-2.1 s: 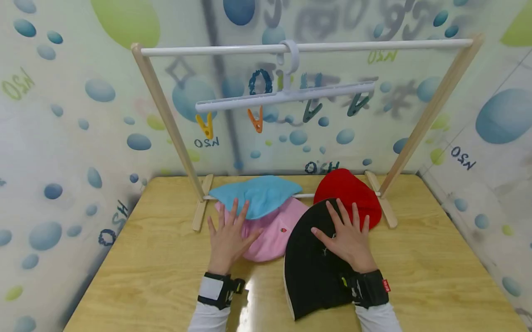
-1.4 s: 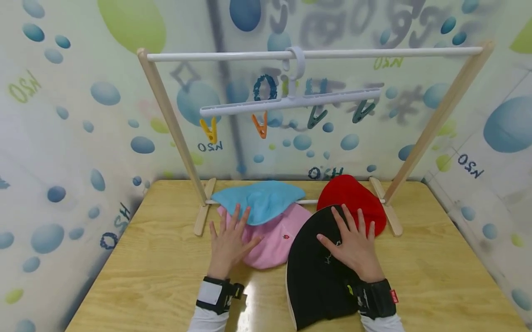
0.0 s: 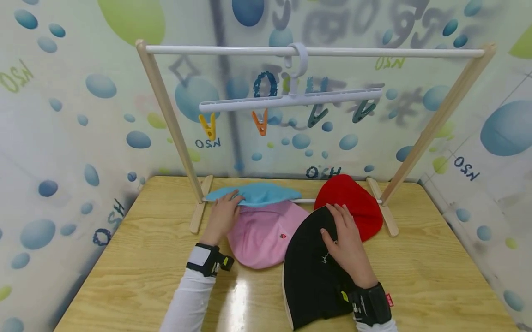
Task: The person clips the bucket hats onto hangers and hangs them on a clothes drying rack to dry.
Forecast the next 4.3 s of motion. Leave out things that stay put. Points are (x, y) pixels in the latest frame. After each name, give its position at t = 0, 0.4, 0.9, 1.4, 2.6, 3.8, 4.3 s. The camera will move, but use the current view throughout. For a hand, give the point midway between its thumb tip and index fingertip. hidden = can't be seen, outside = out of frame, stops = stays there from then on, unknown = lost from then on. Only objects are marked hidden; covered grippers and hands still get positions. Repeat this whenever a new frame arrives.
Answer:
light blue bucket hat: (256, 194) (251, 190) (245, 187) (237, 186) (227, 186) (212, 186) (207, 188)
left hand: (238, 202) (232, 187) (223, 181) (215, 179) (200, 176) (184, 186) (181, 187)
right hand: (321, 219) (321, 220) (318, 226) (313, 224) (303, 218) (267, 201) (252, 190)

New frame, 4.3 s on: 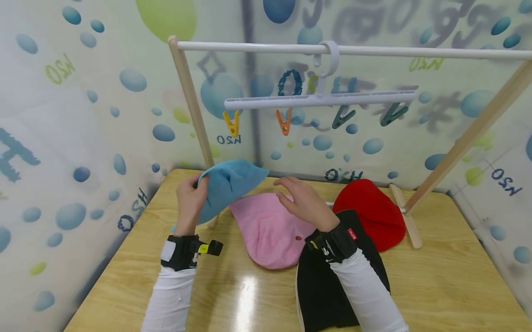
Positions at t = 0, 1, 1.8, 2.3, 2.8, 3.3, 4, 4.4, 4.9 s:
light blue bucket hat: (227, 184) (223, 188) (224, 189) (226, 190) (231, 186) (238, 180) (240, 176) stops
left hand: (202, 182) (201, 179) (197, 186) (196, 186) (206, 181) (214, 173) (221, 166) (220, 164) (220, 161)
right hand: (271, 189) (243, 149) (234, 119) (232, 114) (229, 116) (225, 120) (226, 123) stops

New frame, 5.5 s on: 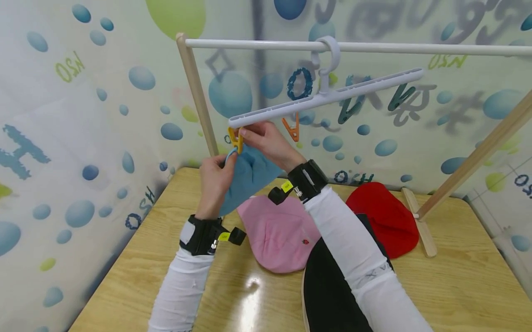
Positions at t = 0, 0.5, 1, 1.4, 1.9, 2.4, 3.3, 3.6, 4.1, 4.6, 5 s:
light blue bucket hat: (248, 172) (245, 167) (250, 165) (253, 166) (248, 165) (239, 173) (235, 178) (237, 179) (241, 177) stops
white hanger with colored clips: (324, 98) (325, 96) (325, 96) (325, 96) (320, 95) (298, 92) (291, 91) stops
left hand: (227, 163) (225, 159) (231, 148) (234, 147) (230, 148) (218, 156) (217, 157) (214, 151) (222, 152) (245, 173) (254, 192)
right hand: (235, 128) (260, 154) (275, 163) (278, 165) (283, 165) (285, 169) (291, 175) (296, 176) (303, 177) (309, 177) (310, 179)

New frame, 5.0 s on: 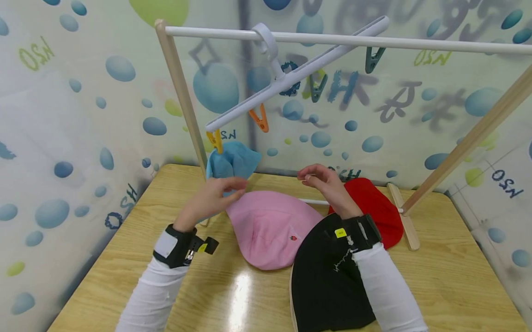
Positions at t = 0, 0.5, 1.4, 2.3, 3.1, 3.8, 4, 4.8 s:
pink bucket hat: (269, 229) (269, 229) (269, 229) (270, 224) (275, 217) (278, 214) (279, 213) (265, 197)
left hand: (241, 190) (247, 213) (253, 254) (256, 247) (259, 226) (257, 206) (254, 201) (243, 181)
right hand: (298, 176) (300, 178) (303, 184) (302, 185) (305, 184) (309, 183) (309, 183) (308, 176)

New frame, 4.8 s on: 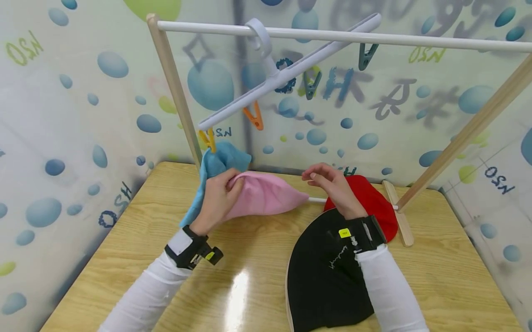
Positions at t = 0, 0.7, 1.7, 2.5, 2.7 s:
pink bucket hat: (259, 195) (248, 189) (244, 187) stops
left hand: (239, 179) (229, 172) (221, 170) stops
right hand: (304, 173) (290, 161) (266, 115) (247, 105) (249, 104)

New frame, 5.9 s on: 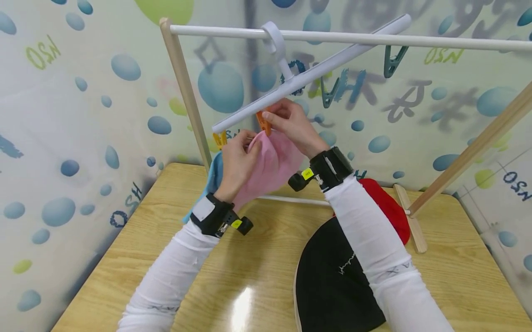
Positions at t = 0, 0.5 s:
right hand: (262, 114) (291, 127)

